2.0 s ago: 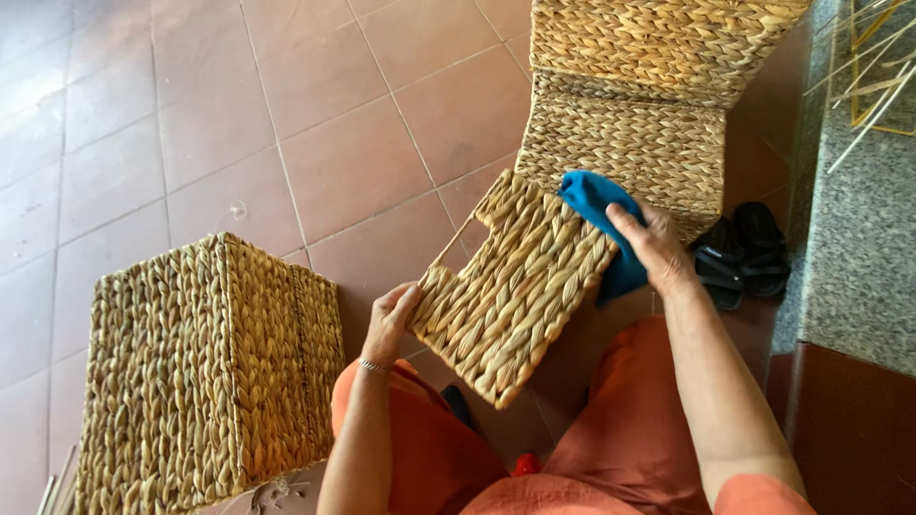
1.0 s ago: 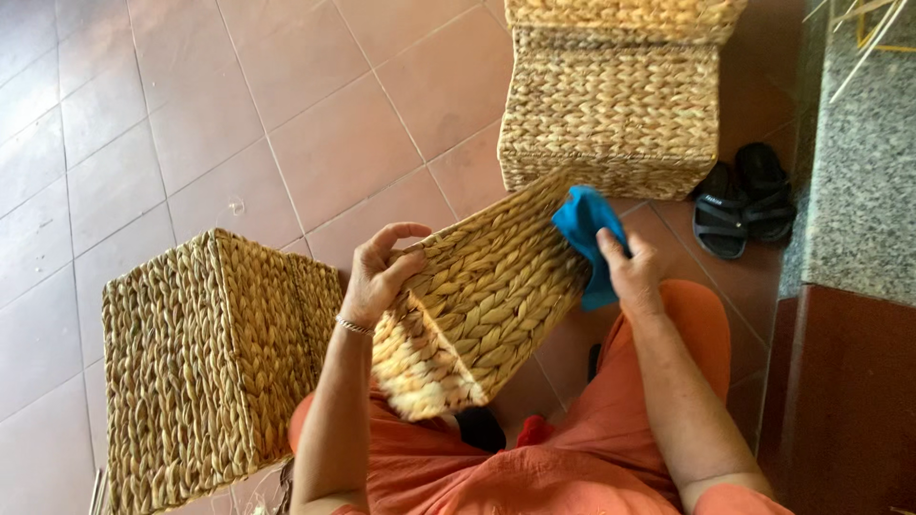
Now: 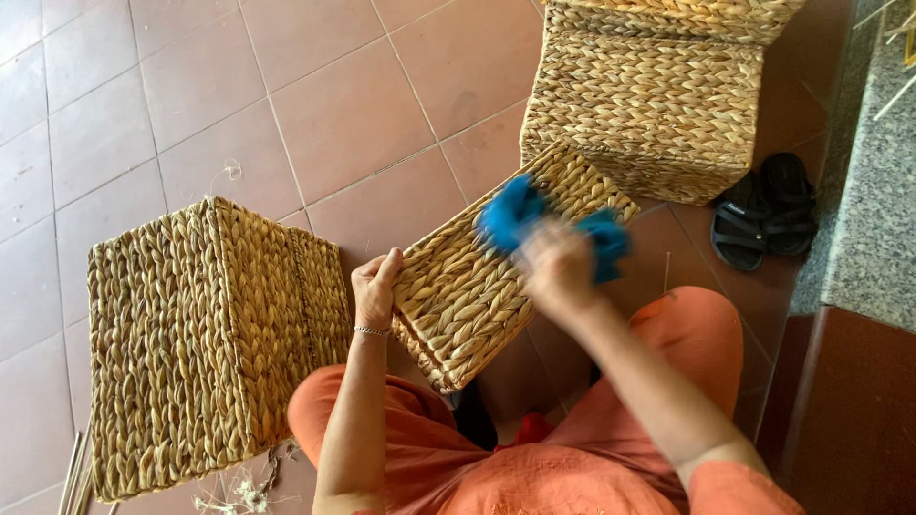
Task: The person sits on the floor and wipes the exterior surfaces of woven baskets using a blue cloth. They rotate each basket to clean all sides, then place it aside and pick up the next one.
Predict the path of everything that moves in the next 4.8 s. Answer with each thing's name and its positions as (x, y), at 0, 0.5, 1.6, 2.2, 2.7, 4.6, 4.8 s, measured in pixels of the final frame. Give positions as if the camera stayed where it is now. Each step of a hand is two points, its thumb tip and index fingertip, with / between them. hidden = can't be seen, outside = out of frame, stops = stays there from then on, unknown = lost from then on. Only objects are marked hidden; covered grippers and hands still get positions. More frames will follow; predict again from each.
small rectangular woven basket: (504, 266) (512, 276) (543, 270) (537, 262) (538, 247) (526, 262) (528, 262)
blue cloth: (541, 226) (565, 211) (593, 212) (609, 179) (482, 325) (580, 187) (590, 177)
left hand: (395, 256)/(405, 267) (411, 294)/(419, 305) (438, 272)/(445, 282) (434, 270)/(438, 288) (428, 264)/(428, 285) stops
right hand: (517, 257)/(522, 252) (551, 220)/(549, 212) (562, 246)/(561, 232) (595, 202)/(600, 180) (473, 360)/(452, 350) (571, 203)/(571, 194) (559, 196)/(564, 188)

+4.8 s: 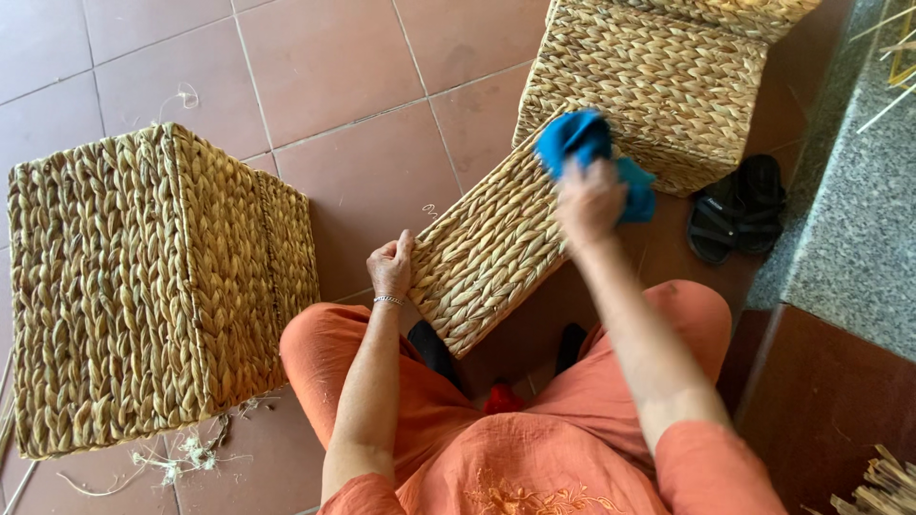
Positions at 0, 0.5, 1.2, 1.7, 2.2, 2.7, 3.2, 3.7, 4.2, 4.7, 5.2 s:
small rectangular woven basket: (512, 237) (519, 230) (520, 219) (510, 234) (515, 229) (513, 228) (517, 236) (519, 218) (512, 234) stops
blue cloth: (590, 157) (517, 245) (475, 295) (588, 175) (515, 210) (476, 241) (604, 157) (464, 307) (599, 166) (520, 237) (510, 243)
right hand: (556, 173)/(561, 165) (506, 265)/(498, 260) (472, 326)/(452, 313) (559, 192)/(564, 178) (502, 216)/(509, 217) (467, 258)/(458, 255) (595, 181)/(595, 165) (470, 338)/(450, 333) (591, 192)/(592, 182) (522, 251)/(515, 256) (501, 271)/(490, 263)

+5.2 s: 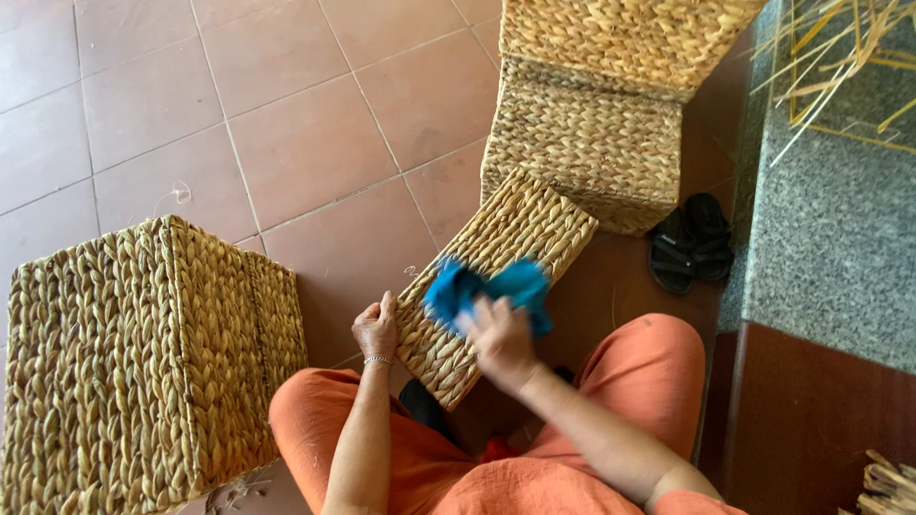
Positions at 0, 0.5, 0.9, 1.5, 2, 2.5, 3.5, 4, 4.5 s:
blue cloth: (484, 292) (533, 236) (530, 235) (525, 233) (524, 231) (514, 250) (557, 206) (453, 357) (541, 227)
left hand: (390, 290)/(390, 313) (393, 285)/(393, 307) (392, 278)/(390, 294) (374, 295)/(368, 296) (393, 337)/(367, 333) (394, 350)/(373, 338) (382, 346)/(366, 336) (396, 344)/(386, 333) (380, 348)/(363, 338)
right hand: (479, 318)/(468, 312) (528, 255)/(521, 243) (525, 255)/(519, 231) (527, 257)/(518, 239) (513, 254)/(513, 246) (521, 252)/(509, 270) (562, 223)/(562, 207) (460, 373)/(448, 369) (538, 246)/(536, 242)

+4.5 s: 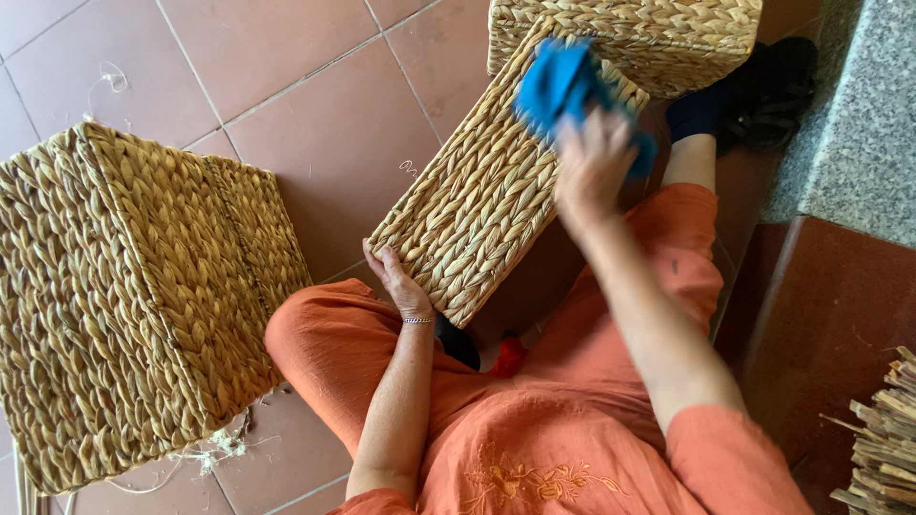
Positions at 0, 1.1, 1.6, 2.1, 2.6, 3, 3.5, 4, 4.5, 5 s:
small rectangular woven basket: (501, 175) (504, 169) (503, 166) (496, 173) (504, 188) (500, 193) (502, 194) (523, 200) (530, 195) (529, 193)
blue cloth: (572, 94) (452, 274) (566, 85) (632, 95) (632, 92) (615, 66) (640, 135) (541, 166) (558, 140) (431, 216)
left hand: (380, 252)/(361, 240) (386, 255)/(365, 235) (377, 242)/(359, 227) (404, 271)/(432, 255) (392, 268)/(405, 271) (389, 278)/(402, 280) (367, 268)/(393, 261) (406, 248)/(413, 248) (420, 252)/(408, 248) (424, 250)/(406, 241)
right hand: (567, 122)/(563, 117) (458, 294)/(453, 295) (585, 109)/(580, 95) (651, 82)/(649, 75) (643, 75)/(644, 88) (607, 98)/(622, 74) (638, 112)/(643, 105) (533, 187)/(522, 192) (555, 150)/(556, 151) (421, 237)/(411, 229)

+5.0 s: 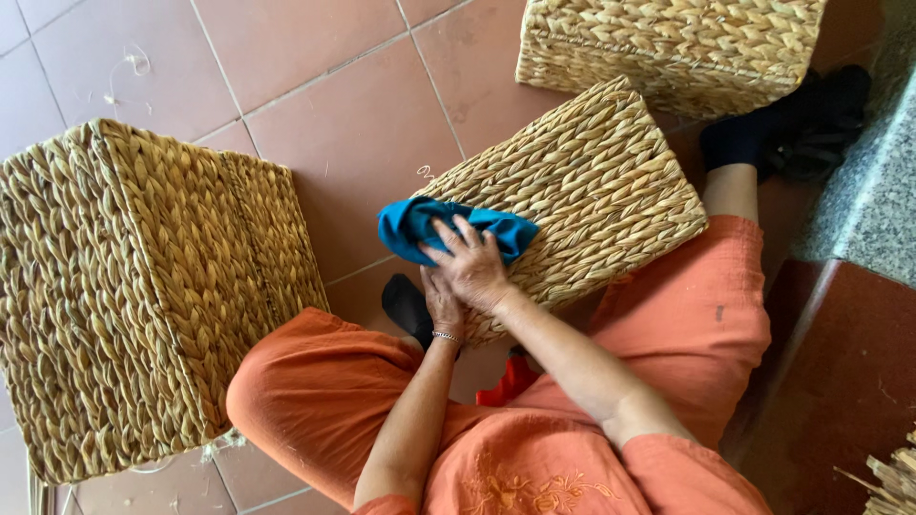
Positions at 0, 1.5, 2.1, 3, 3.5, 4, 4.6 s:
blue cloth: (447, 232) (501, 292) (640, 182) (574, 218) (477, 280) (567, 177) (653, 110)
right hand: (435, 253)/(426, 243) (491, 309)/(489, 307) (616, 202)/(620, 201) (572, 247)/(595, 224) (479, 299)/(463, 288) (568, 178)/(556, 197) (635, 124)/(661, 90)

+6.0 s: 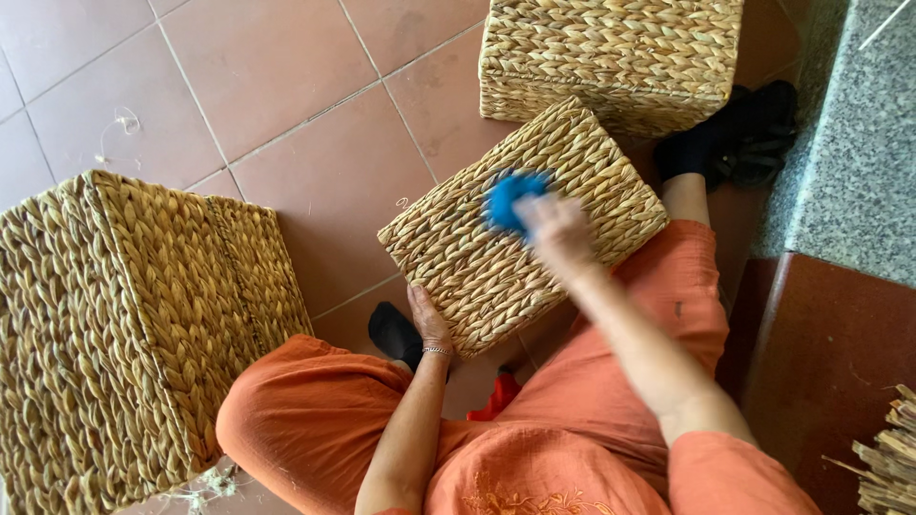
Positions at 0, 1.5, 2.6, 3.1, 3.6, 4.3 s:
blue cloth: (515, 203) (490, 289) (630, 193) (476, 259) (479, 234) (565, 165)
right hand: (522, 206)/(521, 206) (501, 307)/(510, 301) (616, 199)/(635, 189) (490, 266)/(482, 262) (490, 254)/(489, 260) (550, 184)/(558, 181)

